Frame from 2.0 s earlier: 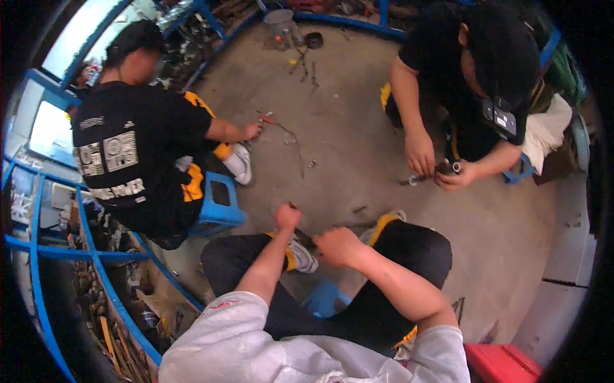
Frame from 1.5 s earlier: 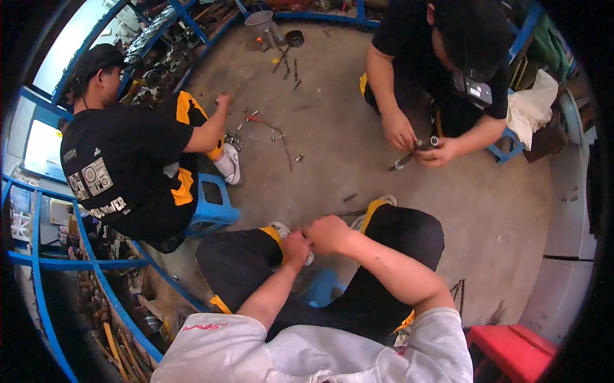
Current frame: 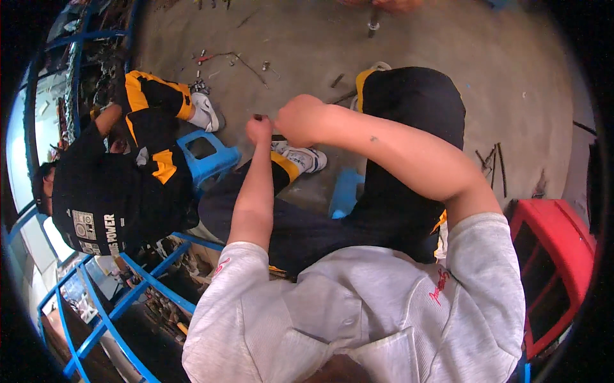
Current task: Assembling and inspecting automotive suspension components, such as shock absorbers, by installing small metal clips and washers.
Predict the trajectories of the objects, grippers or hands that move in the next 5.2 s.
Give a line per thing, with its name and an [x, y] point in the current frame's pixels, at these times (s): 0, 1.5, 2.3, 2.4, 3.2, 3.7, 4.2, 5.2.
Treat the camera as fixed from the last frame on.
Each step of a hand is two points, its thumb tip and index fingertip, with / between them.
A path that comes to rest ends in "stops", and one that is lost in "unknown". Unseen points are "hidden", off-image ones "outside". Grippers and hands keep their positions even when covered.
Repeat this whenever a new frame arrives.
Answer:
dark metal shock absorber rod assembly: [274, 137] [310, 149] [273, 141] [273, 140] [273, 132] [288, 137] [306, 138] [286, 139]
left hand: [265, 116]/[262, 118] [315, 147]/[310, 147] [273, 122]/[267, 116] [290, 130]/[285, 122] [270, 112]/[265, 113] [282, 115]/[277, 118] [315, 135]/[311, 137] [273, 117]/[271, 119]
right hand: [300, 136]/[293, 132] [299, 145]/[292, 132] [295, 140]/[291, 134] [296, 139]/[292, 136] [295, 132]/[294, 123] [293, 128]/[285, 111] [302, 128]/[295, 113] [294, 140]/[288, 125]

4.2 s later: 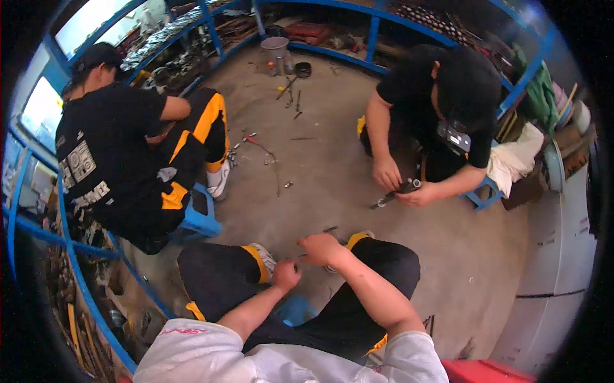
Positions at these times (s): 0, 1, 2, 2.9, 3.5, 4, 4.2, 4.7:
dark metal shock absorber rod assembly: [296, 266] [280, 258] [293, 263] [278, 253] [298, 278] [287, 269] [278, 264] [271, 259]
left hand: [300, 267]/[295, 266] [275, 233]/[272, 232] [286, 248]/[282, 247] [271, 226]/[266, 226] [302, 285]/[299, 282] [288, 263]/[283, 260] [274, 240]/[268, 237] [270, 232]/[265, 233]
right hand: [305, 260]/[305, 246] [296, 265]/[298, 252] [306, 267]/[306, 251] [296, 259]/[300, 247] [307, 275]/[305, 265] [301, 279]/[301, 265] [300, 278]/[299, 262] [298, 269]/[297, 254]

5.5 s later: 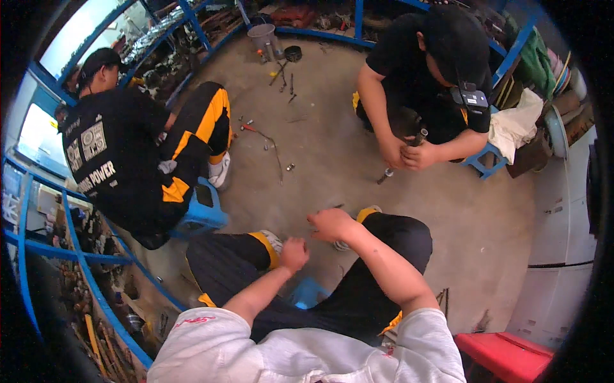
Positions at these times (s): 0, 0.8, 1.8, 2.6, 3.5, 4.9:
dark metal shock absorber rod assembly: [304, 246] [303, 231] [308, 242] [303, 245] [290, 236] [302, 242]
left hand: [307, 249]/[303, 247] [301, 232]/[297, 232] [309, 247]/[305, 245] [320, 269]/[321, 262] [280, 215]/[278, 212] [315, 259]/[314, 256]

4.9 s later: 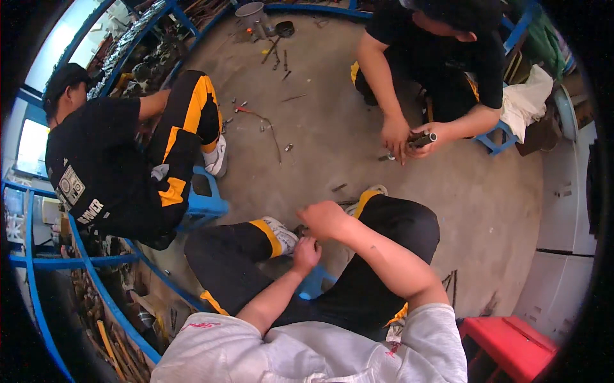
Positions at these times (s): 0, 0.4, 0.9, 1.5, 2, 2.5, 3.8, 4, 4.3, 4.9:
dark metal shock absorber rod assembly: [302, 232] [298, 231] [297, 228] [299, 236] [290, 228] [293, 221] [292, 224] [299, 223] [308, 231] [286, 212]
left hand: [318, 246]/[316, 243] [292, 216]/[288, 213] [299, 220]/[295, 219] [321, 243]/[317, 239] [282, 204]/[276, 200] [291, 208]/[286, 206] [281, 202]/[278, 200] [298, 220]/[294, 218] [323, 245]/[322, 241] [282, 201]/[276, 201]
right hand: [309, 234]/[307, 219] [314, 239]/[311, 224] [318, 239]/[315, 223] [324, 232]/[320, 215] [319, 236]/[316, 221] [312, 224]/[308, 209] [316, 220]/[316, 209] [312, 223]/[314, 217] [315, 224]/[312, 218] [314, 221]/[307, 217]

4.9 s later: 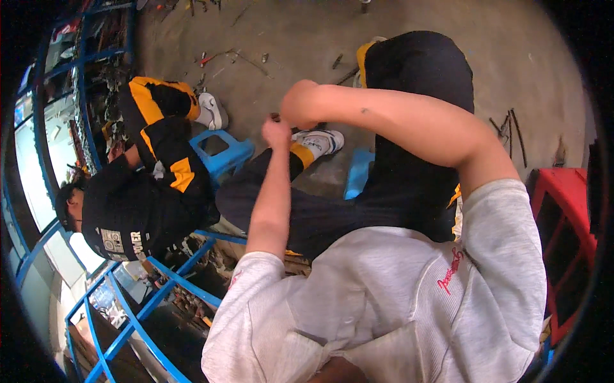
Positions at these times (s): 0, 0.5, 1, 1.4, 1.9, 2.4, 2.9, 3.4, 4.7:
dark metal shock absorber rod assembly: [286, 124] [285, 127] [283, 130] [282, 132] [286, 134] [291, 136] [347, 144] [375, 159] [357, 129]
left hand: [282, 114]/[278, 117] [293, 117]/[286, 117] [315, 124]/[310, 121] [259, 109]/[261, 118] [367, 154]/[362, 142] [299, 130]/[290, 126] [349, 142]/[343, 136] [376, 157]/[373, 146] [368, 164]/[364, 152]
right hand: [309, 121]/[302, 120] [304, 120]/[299, 118] [307, 125]/[301, 123] [313, 130]/[306, 126] [328, 146]/[322, 144] [326, 150]/[319, 147] [335, 139]/[326, 134] [341, 146]/[332, 141] [321, 114]/[314, 113]

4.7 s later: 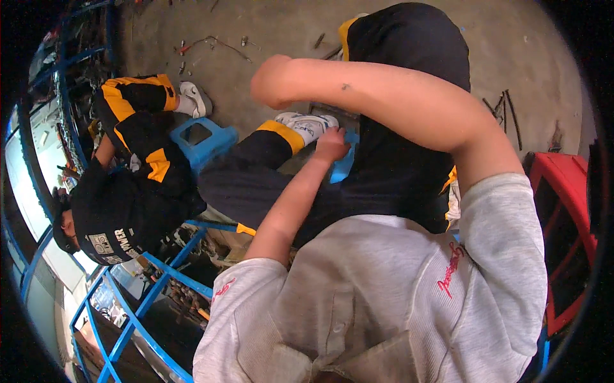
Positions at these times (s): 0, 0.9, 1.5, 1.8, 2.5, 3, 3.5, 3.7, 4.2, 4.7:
dark metal shock absorber rod assembly: [331, 111] [334, 109] [339, 112] [322, 106] [288, 96] [295, 98] [330, 119] [336, 117] [288, 118] [283, 121]
left hand: [348, 147]/[343, 134] [353, 134]/[343, 114] [352, 132]/[342, 118] [362, 120]/[356, 108] [354, 118]/[345, 108] [360, 119]/[350, 109] [350, 116]/[338, 107] [354, 113]/[340, 110] [280, 109]/[283, 112] [271, 109]/[266, 111]
right hand: [286, 98]/[280, 98] [285, 91]/[280, 90] [298, 97]/[293, 90] [284, 92]/[279, 86] [267, 92]/[255, 81] [263, 89]/[255, 76] [246, 84]/[246, 81] [271, 84]/[267, 77] [287, 105]/[279, 94] [295, 110]/[290, 99]

